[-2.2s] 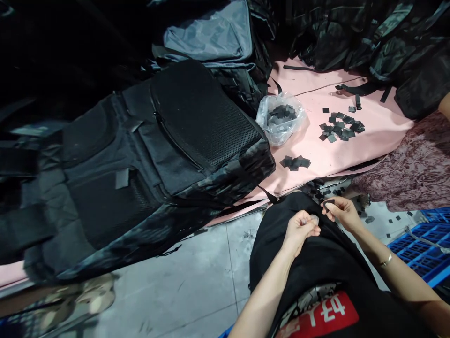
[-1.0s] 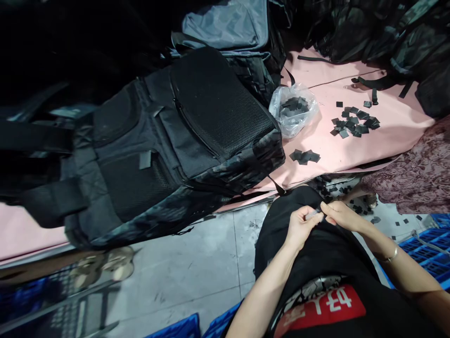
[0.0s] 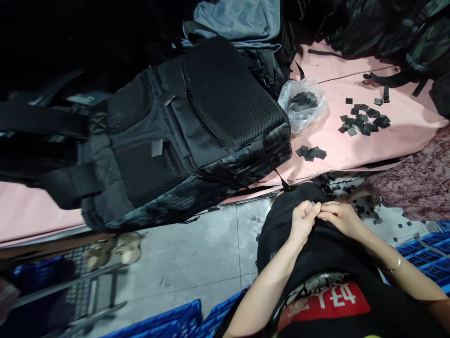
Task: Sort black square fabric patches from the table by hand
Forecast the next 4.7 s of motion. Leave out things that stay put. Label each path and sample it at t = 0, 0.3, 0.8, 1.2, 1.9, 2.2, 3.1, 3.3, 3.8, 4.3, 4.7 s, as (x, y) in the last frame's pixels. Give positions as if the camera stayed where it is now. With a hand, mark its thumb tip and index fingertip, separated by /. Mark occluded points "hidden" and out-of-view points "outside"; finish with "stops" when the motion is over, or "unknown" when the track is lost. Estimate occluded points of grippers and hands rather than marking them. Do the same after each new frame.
black square fabric patch: (319, 207) (319, 209) (320, 204) (320, 206) (317, 209) (320, 209) (316, 204) (317, 203) (308, 182) (308, 175) (304, 184)
left hand: (321, 204)/(310, 216) (321, 204)/(315, 214) (321, 205)/(321, 205) (321, 205)/(319, 207) (318, 209)/(314, 212) (320, 214)/(315, 217) (320, 207)/(316, 214) (317, 207)/(315, 217) (301, 202)/(297, 215) (270, 207)/(269, 215) (242, 258)/(242, 259)
right hand: (319, 214)/(317, 220) (320, 210)/(316, 213) (321, 208)/(314, 208) (322, 209)/(316, 214) (319, 213)/(317, 222) (319, 211)/(321, 220) (322, 205)/(316, 204) (322, 204)/(316, 206) (314, 176)/(319, 181) (312, 171)/(315, 171) (307, 180)/(305, 179)

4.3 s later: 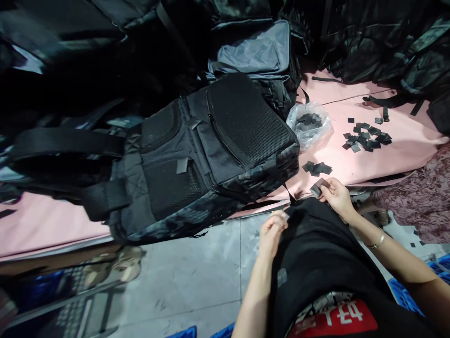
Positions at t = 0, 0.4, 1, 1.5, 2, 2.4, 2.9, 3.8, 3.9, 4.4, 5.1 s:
black square fabric patch: (316, 190) (313, 198) (306, 198) (313, 160) (308, 156) stops
black square fabric patch: hidden hidden (295, 215) (309, 219) (311, 218) (310, 225) (309, 225) (314, 241) (315, 239) (315, 240) (313, 233)
left hand: (280, 221)/(279, 230) (249, 276)/(249, 277) (302, 209)/(301, 218) (309, 221)/(311, 219) (310, 220)/(304, 230) (299, 223)/(308, 227) (310, 232)/(310, 228) (313, 236)/(304, 252) (318, 240)/(309, 255) (321, 241)/(315, 252) (312, 237)/(316, 238)
right hand: (319, 186)/(322, 186) (315, 194)/(313, 193) (301, 200)/(303, 205) (314, 162)/(314, 157) (310, 232)/(310, 224) (309, 225)/(316, 235) (310, 229)/(323, 239) (315, 245)/(312, 239) (317, 237)/(312, 236) (319, 244)/(315, 241) (318, 234)/(313, 236)

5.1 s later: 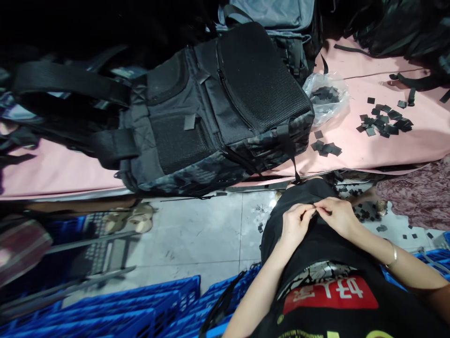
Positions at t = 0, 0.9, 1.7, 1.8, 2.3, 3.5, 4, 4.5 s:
black square fabric patch: (314, 207) (314, 201) (328, 187) (327, 187) (311, 194) hidden hidden hidden
black square fabric patch: hidden hidden hidden hidden hidden hidden (375, 124) (385, 122)
left hand: (313, 211)/(316, 212) (311, 205)/(309, 207) (242, 239)/(240, 236) (242, 241)/(240, 243) (312, 198)/(312, 202) unknown
right hand: (319, 209)/(313, 210) (314, 203)/(309, 201) (324, 191)/(319, 185) (322, 191)/(317, 187) (317, 197)/(310, 196) (359, 133)/(355, 129) (372, 128)/(373, 123) (379, 122)/(377, 129)

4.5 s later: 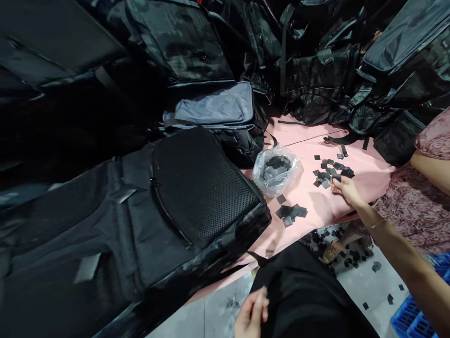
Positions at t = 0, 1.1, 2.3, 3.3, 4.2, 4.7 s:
black square fabric patch: (336, 178) (307, 289) (313, 298) (300, 274) (295, 295) (312, 320)
right hand: (332, 180)/(332, 184) (309, 291)/(304, 286) (311, 288)/(324, 306) (296, 274)/(292, 273) (298, 293)/(311, 305) (309, 317)/(313, 331)

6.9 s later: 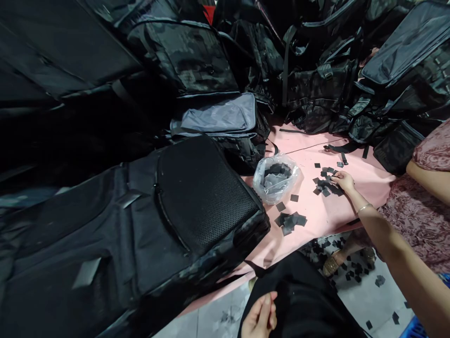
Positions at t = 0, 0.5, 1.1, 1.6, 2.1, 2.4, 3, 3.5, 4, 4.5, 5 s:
black square fabric patch: (333, 177) (310, 284) (303, 291) (297, 255) (300, 263) (298, 269) (305, 248) (293, 228) hidden hidden hidden
black square fabric patch: hidden (316, 273) (329, 302) (337, 285) (322, 276) (327, 281) (314, 253) (306, 236) (302, 297) (318, 314) (321, 276)
right hand: (329, 178)/(334, 178) (309, 277)/(308, 281) (324, 279)/(325, 299) (329, 273)/(334, 281) (323, 272)/(316, 265) (324, 271)/(321, 275) (307, 246)/(309, 251) (304, 227)/(303, 231) (296, 294)/(302, 299) (303, 297)/(315, 310) (318, 270)/(317, 270)

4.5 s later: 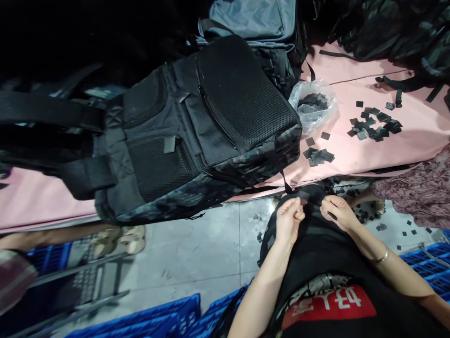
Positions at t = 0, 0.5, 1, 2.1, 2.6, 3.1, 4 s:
black square fabric patch: (331, 215) (337, 196) (329, 199) (338, 192) (328, 199) (326, 195) (320, 196)
left hand: (301, 200)/(303, 208) (315, 159)/(314, 160) (307, 187)/(309, 191) unknown
right hand: (321, 202)/(328, 213) (337, 190)/(335, 192) (328, 200)/(319, 195) (337, 190)/(333, 193) (328, 198)/(321, 198) (325, 195)/(330, 206) (322, 191)/(325, 206)

